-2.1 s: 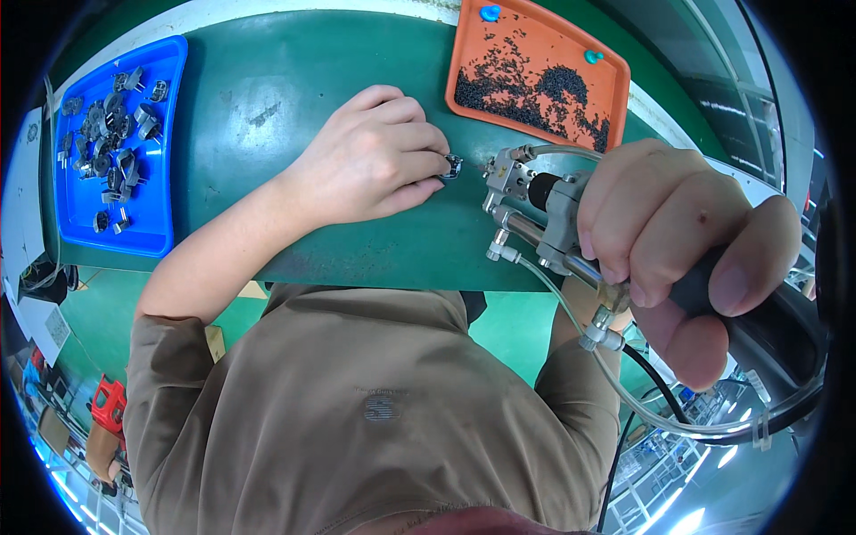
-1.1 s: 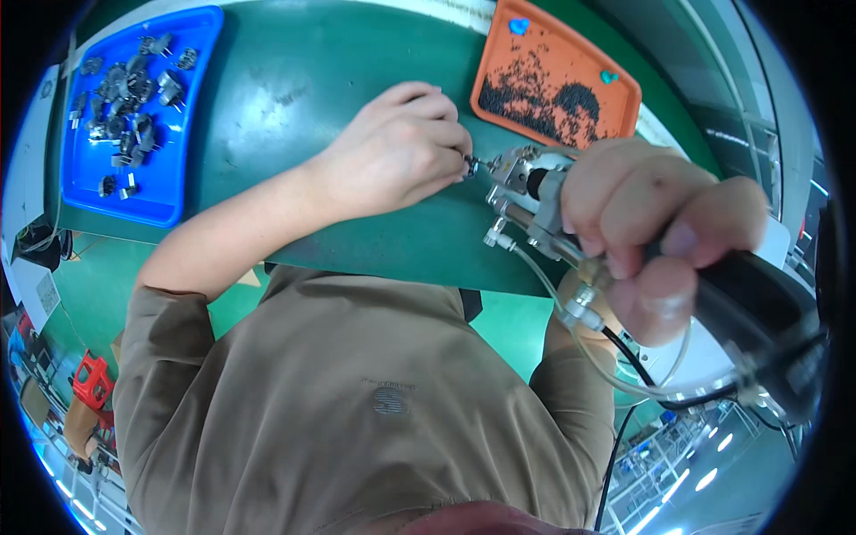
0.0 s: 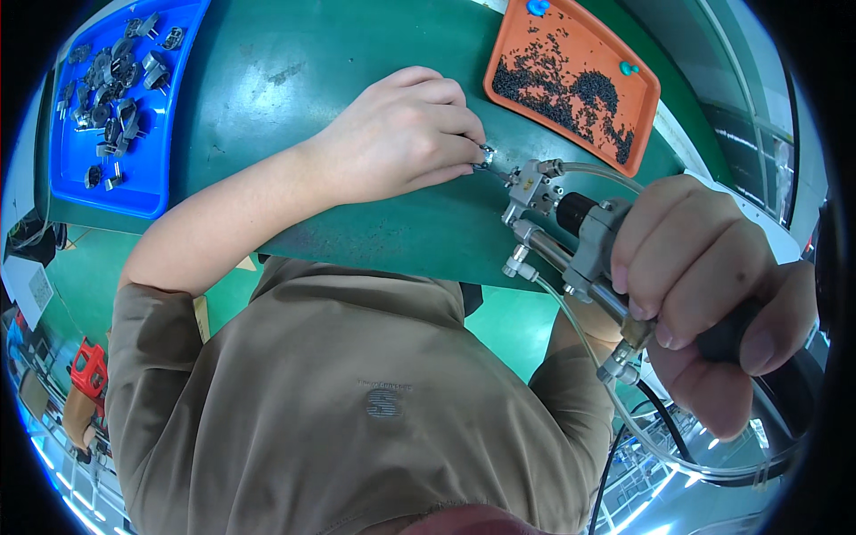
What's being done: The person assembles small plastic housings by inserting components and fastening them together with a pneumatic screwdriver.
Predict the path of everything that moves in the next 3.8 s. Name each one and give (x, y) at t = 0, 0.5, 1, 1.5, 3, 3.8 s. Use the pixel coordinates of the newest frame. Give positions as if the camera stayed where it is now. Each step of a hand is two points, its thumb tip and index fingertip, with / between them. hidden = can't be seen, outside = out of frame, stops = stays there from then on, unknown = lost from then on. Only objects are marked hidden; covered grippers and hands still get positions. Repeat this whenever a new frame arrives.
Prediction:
pneumatic screwdriver: (655, 274) (645, 270) (645, 289) (718, 360) (732, 361) (740, 359)
small grey plug housing: (481, 156) (486, 159) (490, 157) (425, 86) hidden hidden
left hand: (459, 169)/(469, 155) (461, 171)/(471, 157) (470, 170)/(473, 158) (404, 113)/(397, 100) (182, 70)/(155, 20) outside
right hand: (695, 458)/(757, 365) (679, 459)/(736, 373) (672, 443)/(724, 347) (726, 446)/(757, 395) (671, 354)/(750, 332) (689, 363)/(747, 313)

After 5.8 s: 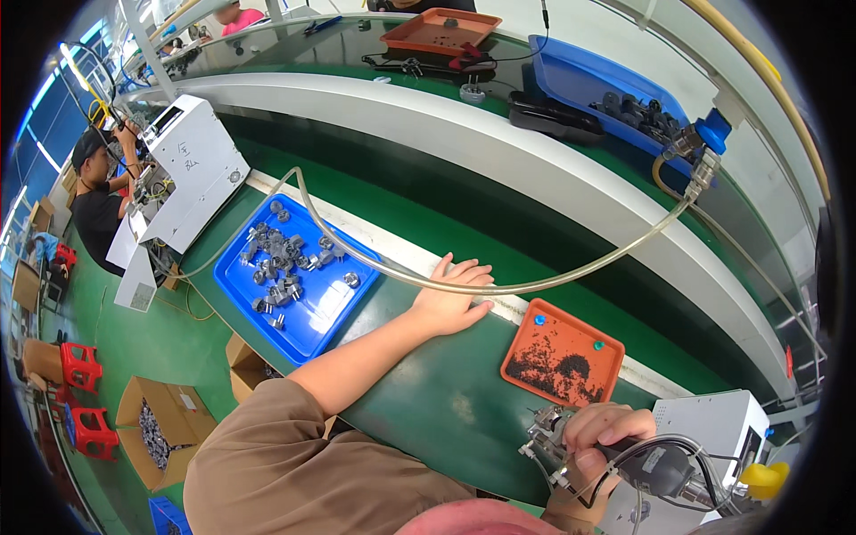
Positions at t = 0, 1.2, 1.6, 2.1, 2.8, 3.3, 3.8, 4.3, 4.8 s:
pneumatic screwdriver: (615, 451) (606, 454) (602, 463) (588, 463) (591, 460) (583, 459) (586, 462) stops
small grey plug housing: hidden hidden hidden hidden hidden (324, 259) (345, 265) (376, 265) (399, 276)
left hand: (488, 306)/(488, 280) (489, 306)/(490, 278) (491, 305)/(492, 278) (493, 305)/(493, 275) (376, 267)/(378, 260) (328, 265)/(328, 255) (339, 268)/(350, 257) (371, 268)/(388, 255) (391, 279)/(409, 263)
right hand: (566, 459)/(608, 435) (557, 460)/(597, 436) (560, 476)/(602, 449) (557, 480)/(597, 453) (561, 490)/(600, 456) (545, 481)/(583, 454) (545, 481)/(586, 451) (543, 487)/(584, 456) (542, 490)/(583, 459)

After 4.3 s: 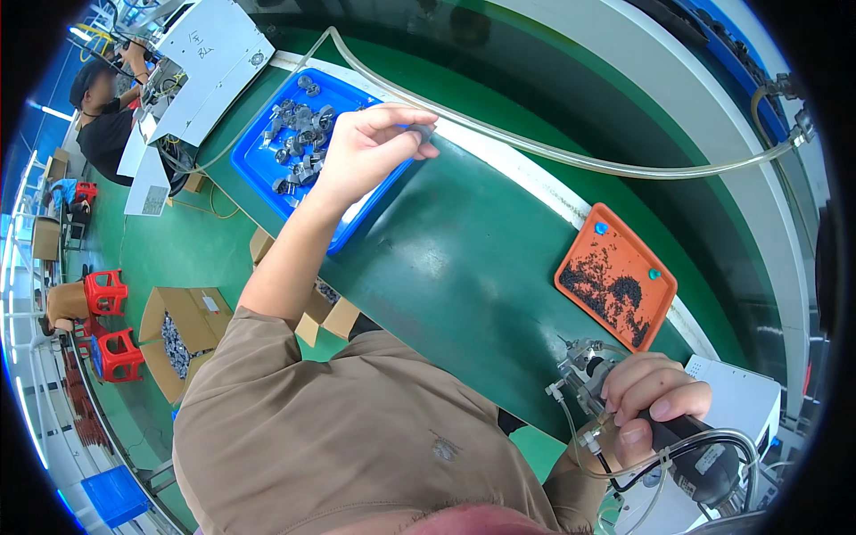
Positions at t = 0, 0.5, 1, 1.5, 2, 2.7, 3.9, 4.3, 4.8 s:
small grey plug housing: (420, 134) (449, 148) (464, 156) (455, 166) (470, 174) (477, 179) (457, 195) (459, 197) (454, 192)
left hand: (413, 137)/(434, 123) (438, 150)/(460, 133) (450, 159)/(477, 142) (442, 166)/(474, 154) (457, 176)/(484, 159) (456, 190)/(481, 183) (454, 211)/(468, 215) (454, 212)/(471, 216) (452, 194)/(472, 180)
right hand: (601, 435)/(657, 407) (597, 438)/(655, 410) (589, 446)/(649, 417) (587, 444)/(647, 414) (586, 444)/(646, 414) (586, 443)/(642, 410) (581, 447)/(638, 411) stops

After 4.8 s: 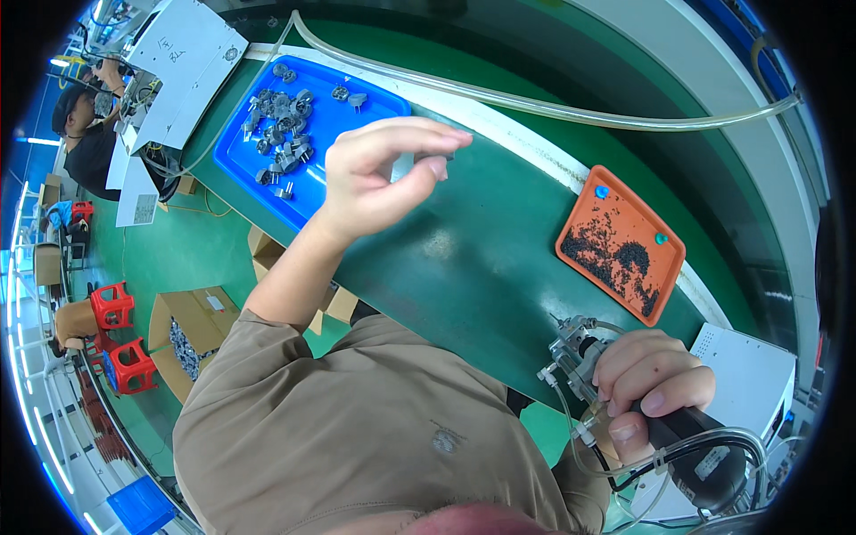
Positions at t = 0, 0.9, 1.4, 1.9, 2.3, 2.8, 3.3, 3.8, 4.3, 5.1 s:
pneumatic screwdriver: (649, 405) (649, 406) (647, 405) (646, 404) (650, 408) (640, 408) (662, 394) (674, 379) (686, 355) (644, 338)
small grey plug housing: (433, 158) (444, 143) (452, 142) (452, 149) (441, 154) (367, 139) stops
small grey plug housing: hidden hidden hidden hidden hidden hidden hidden (317, 18) (488, 239) (534, 286)
left hand: (436, 163)/(456, 145) (430, 149)/(467, 132) (443, 148)/(475, 119) (439, 160)/(474, 130) (427, 158)/(457, 137) (330, 139)/(338, 127) (319, 30)/(320, 13) (320, 21)/(316, 13) (497, 252)/(498, 227) (516, 292)/(524, 285)
right hand: (589, 434)/(648, 398) (588, 439)/(647, 401) (586, 442)/(648, 400) (584, 444)/(645, 403) (588, 442)/(646, 405) (578, 425)/(639, 398) (609, 406)/(659, 378) (623, 387)/(671, 365) (690, 398)/(732, 359) (669, 407)/(686, 361)

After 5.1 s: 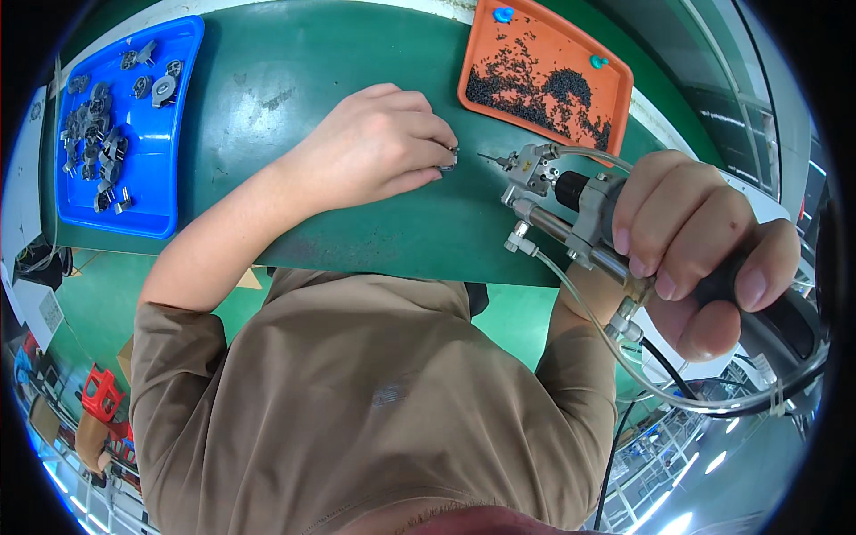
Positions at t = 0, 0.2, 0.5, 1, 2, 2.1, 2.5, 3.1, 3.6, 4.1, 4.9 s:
pneumatic screwdriver: (662, 245) (643, 241) (628, 234) (642, 244) (671, 268) (664, 262) (630, 255) (601, 250) (618, 253) (721, 358) (707, 271)
small grey plug housing: (448, 158) (452, 161) (450, 160) (452, 160) (458, 159) (458, 160) (458, 160) (460, 163) (460, 156) (460, 157) (460, 174)
left hand: (426, 174)/(433, 161) (431, 176)/(442, 163) (434, 175)/(439, 164) (434, 176)/(440, 165) (436, 175)/(443, 164) (437, 175)/(444, 163) (438, 174)/(444, 162) (440, 176)/(444, 165) (440, 168)/(441, 159) (445, 169)/(450, 163) (448, 166)/(467, 156)
right hand: (712, 362)/(744, 305) (695, 360)/(728, 296) (690, 371)/(722, 306) unknown

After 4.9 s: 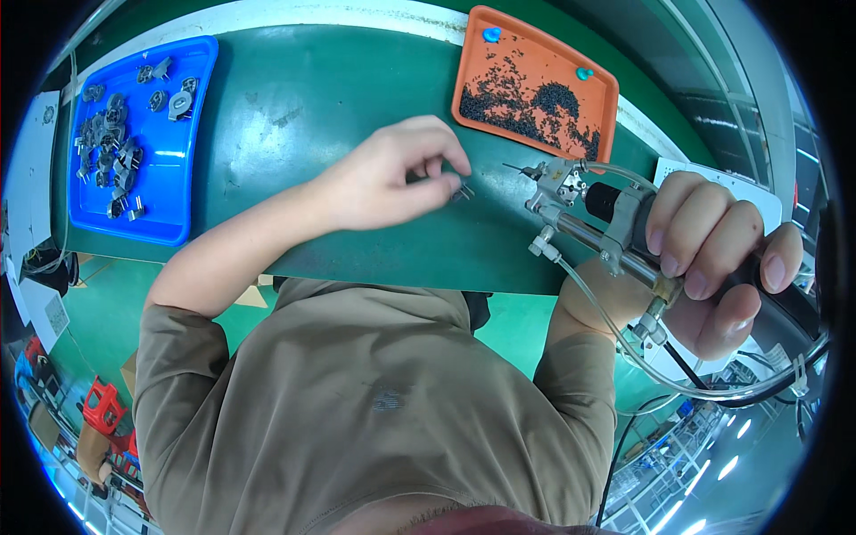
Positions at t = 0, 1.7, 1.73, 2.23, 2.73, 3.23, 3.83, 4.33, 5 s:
pneumatic screwdriver: (682, 243) (685, 244) (683, 243) (676, 243) (670, 239) (670, 242) (678, 244) (695, 279) (683, 289)
small grey plug housing: (455, 185) (423, 141) (422, 139) (429, 144) (433, 150) (429, 148) (416, 138) (402, 130) hidden
left hand: (443, 178)/(461, 169) (414, 158)/(457, 140) (414, 156)/(459, 138) (426, 158)/(469, 129) (426, 163)/(471, 137) (433, 142)/(463, 141) (404, 150)/(453, 130) (396, 144)/(444, 110) (142, 24)/(136, 11)
right hand: (743, 336)/(773, 284) (735, 322)/(768, 280) (734, 323)/(766, 277) (727, 333)/(745, 273) (727, 339)/(746, 271) (717, 321)/(751, 271) (706, 321)/(748, 256) (685, 299)/(729, 256) (630, 334)/(705, 272)

